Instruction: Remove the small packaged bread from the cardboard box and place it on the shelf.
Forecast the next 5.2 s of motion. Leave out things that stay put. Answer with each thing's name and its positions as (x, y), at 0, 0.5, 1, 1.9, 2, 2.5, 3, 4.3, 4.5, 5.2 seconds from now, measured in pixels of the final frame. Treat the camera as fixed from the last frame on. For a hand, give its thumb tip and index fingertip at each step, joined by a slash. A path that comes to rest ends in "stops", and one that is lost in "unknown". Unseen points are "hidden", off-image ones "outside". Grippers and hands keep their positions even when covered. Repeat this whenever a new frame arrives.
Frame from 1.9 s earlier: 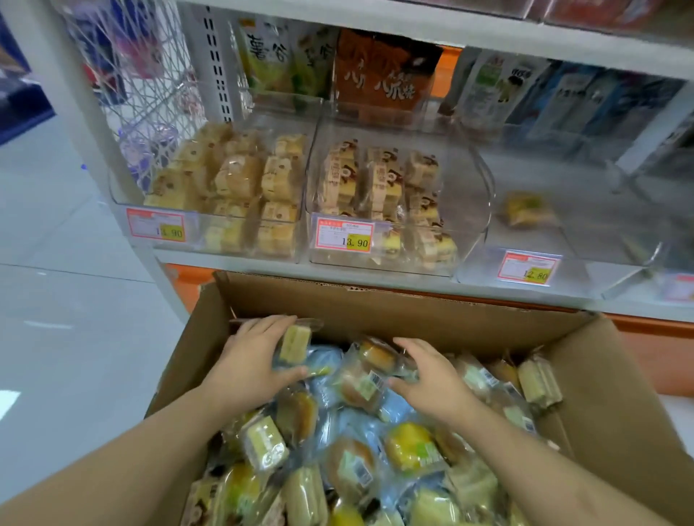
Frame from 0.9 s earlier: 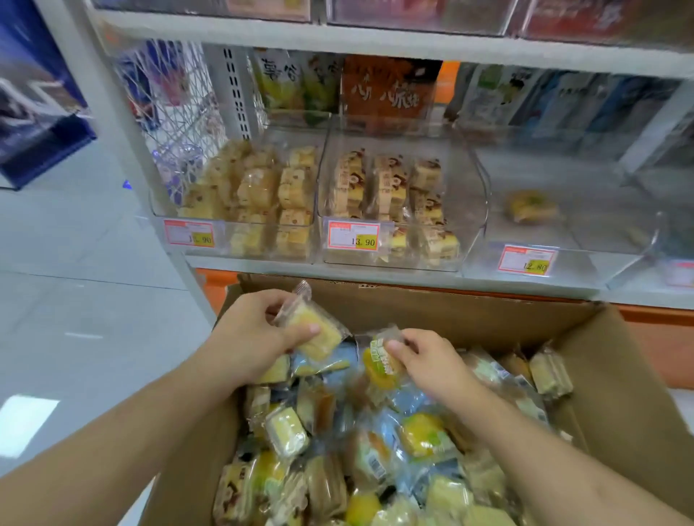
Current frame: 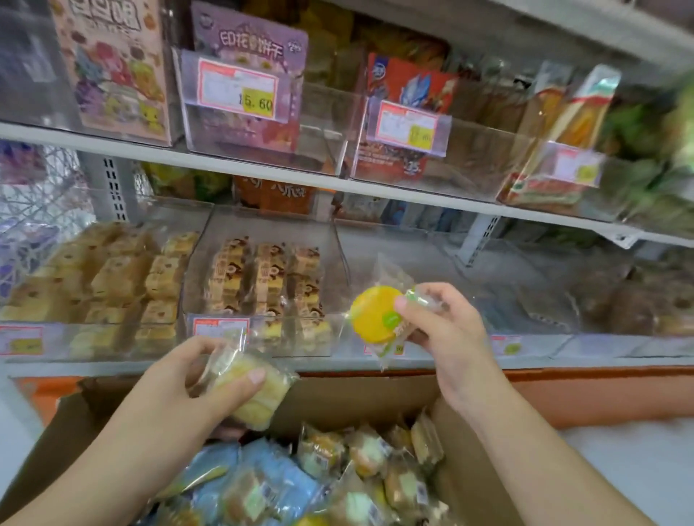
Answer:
round yellow bun in clear wrapper: (377, 313) (363, 291) stops
wrapped cake with brown label: (252, 389) (249, 365) (248, 370) (253, 377) (250, 377) (160, 358) (103, 305) (306, 283) stops
left hand: (264, 378)/(253, 362) (265, 363)/(253, 334) (245, 353)/(246, 342) (219, 413)/(225, 373) (217, 417)/(221, 372) (119, 377)/(111, 352) (55, 331)/(45, 307) (196, 344)/(186, 273) (201, 387)/(195, 311) outside
right hand: (392, 303)/(406, 297) (368, 273)/(386, 264) (284, 353)/(281, 346) (270, 416)/(272, 351) (268, 409)/(265, 350) (114, 423)/(121, 313) (41, 346)/(75, 269) (308, 301)/(300, 253) (323, 364)/(318, 324) outside

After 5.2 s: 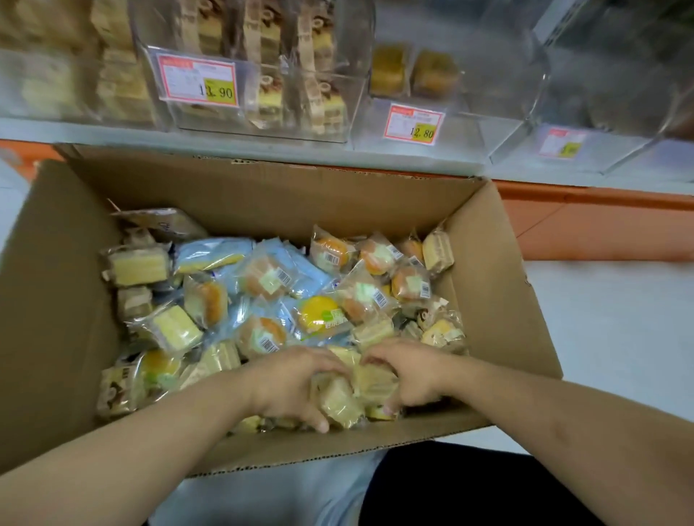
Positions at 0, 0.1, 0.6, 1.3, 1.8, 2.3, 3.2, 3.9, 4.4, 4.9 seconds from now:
wrapped yellow cake with pale label: (374, 382) (374, 384) (373, 270) (297, 163) (263, 159) (209, 178) (0, 67) (81, 22) (107, 52) (106, 44)
wrapped yellow cake with pale label: (338, 401) (341, 403) (298, 285) (157, 114) (114, 109) (43, 109) outside outside outside outside
left hand: (329, 426)/(352, 368) (322, 423)/(352, 379) (288, 279)/(279, 262) (191, 186)/(192, 127) (147, 94)/(168, 112) (148, 176)/(135, 135) outside outside outside outside
right hand: (384, 415)/(362, 363) (384, 413)/(363, 364) (394, 276)/(376, 249) (309, 140)/(289, 127) (265, 121)/(257, 128) (165, 135)/(184, 122) outside (59, 43)/outside (64, 25)/(68, 5) outside

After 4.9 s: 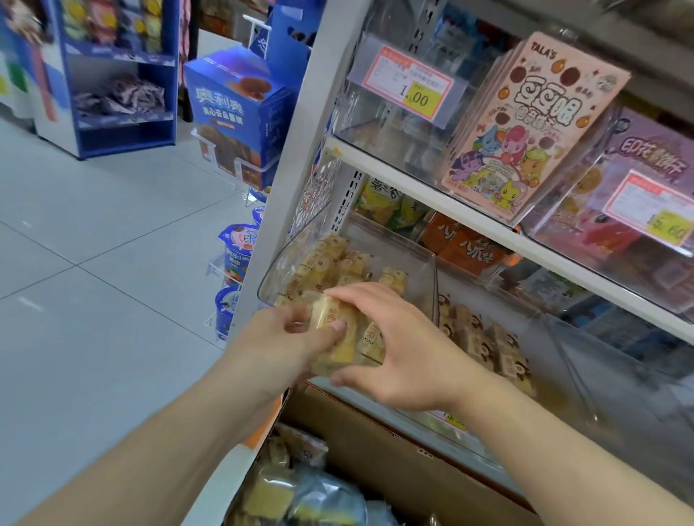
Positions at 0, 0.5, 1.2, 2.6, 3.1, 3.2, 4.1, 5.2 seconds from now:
wrapped yellow cake with pale label: (334, 329) (339, 310) (338, 315) hidden (335, 321) stops
wrapped cake with brown label: (268, 495) (268, 495) (268, 495) (268, 495) (268, 495) (268, 495) (269, 499) (262, 519)
left hand: (343, 324)/(333, 319) (312, 323)/(298, 277) (314, 329)/(299, 284) (385, 342)/(386, 325) (411, 390)/(412, 345) (400, 460)/(406, 397) (277, 517)/(292, 437) (284, 506)/(269, 472)
right hand: (331, 374)/(328, 294) (327, 330)/(339, 281) (334, 323)/(340, 284) (422, 316)/(429, 283) (472, 387)/(470, 334) (481, 474)/(474, 408) (274, 522)/(282, 481) outside

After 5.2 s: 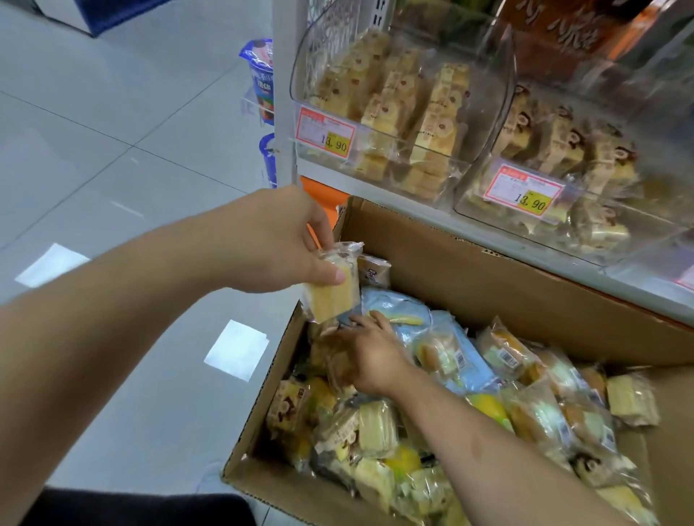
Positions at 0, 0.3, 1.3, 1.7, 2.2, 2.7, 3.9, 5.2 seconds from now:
wrapped cake with brown label: (332, 286) (341, 283) (679, 274) (606, 264) (569, 235) (562, 238) (489, 153) (599, 161)
wrapped cake with brown label: (340, 363) (353, 368) outside outside outside outside (563, 116) hidden
left hand: (348, 271)/(331, 251) (359, 270)/(346, 253) outside/(667, 255) outside/(653, 225) (668, 301)/(628, 227) (659, 325)/(604, 233) (561, 175)/(514, 147) (620, 148)/(586, 140)
right hand: (343, 382)/(331, 343) (340, 384)/(346, 357) outside outside outside (671, 359)/outside (547, 138)/(571, 79) (600, 201)/(645, 103)

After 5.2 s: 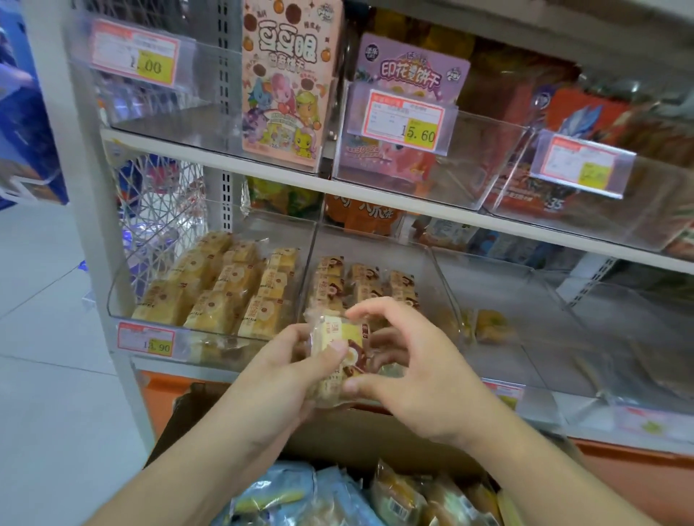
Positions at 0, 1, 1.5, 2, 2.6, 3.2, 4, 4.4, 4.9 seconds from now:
wrapped cake with brown label: (339, 352) (372, 328) stops
left hand: (344, 346)/(338, 330) (327, 350)/(316, 288) (336, 341)/(335, 293) (356, 341)/(339, 305) outside/(390, 505) outside outside outside outside
right hand: (346, 386)/(345, 317) (373, 332)/(369, 305) (369, 327)/(366, 304) (375, 328)/(369, 302) outside outside outside outside outside

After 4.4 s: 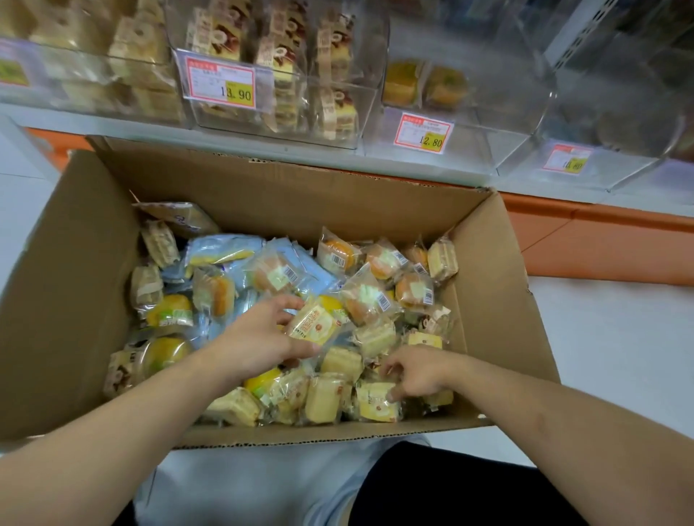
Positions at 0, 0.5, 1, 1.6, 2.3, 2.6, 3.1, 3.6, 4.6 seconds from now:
wrapped yellow cake with pale label: (313, 324) (314, 317) (266, 241) (189, 201) outside outside outside outside outside
wrapped yellow cake with pale label: (377, 401) (380, 392) (343, 317) (292, 232) outside outside outside outside outside
left hand: (320, 352)/(311, 309) (321, 332)/(310, 303) (277, 251)/(282, 235) (244, 264)/(233, 210) outside outside outside outside outside
right hand: (386, 399)/(381, 374) (414, 374)/(394, 373) (383, 278)/(352, 279) (301, 171)/(291, 165) outside outside outside outside outside

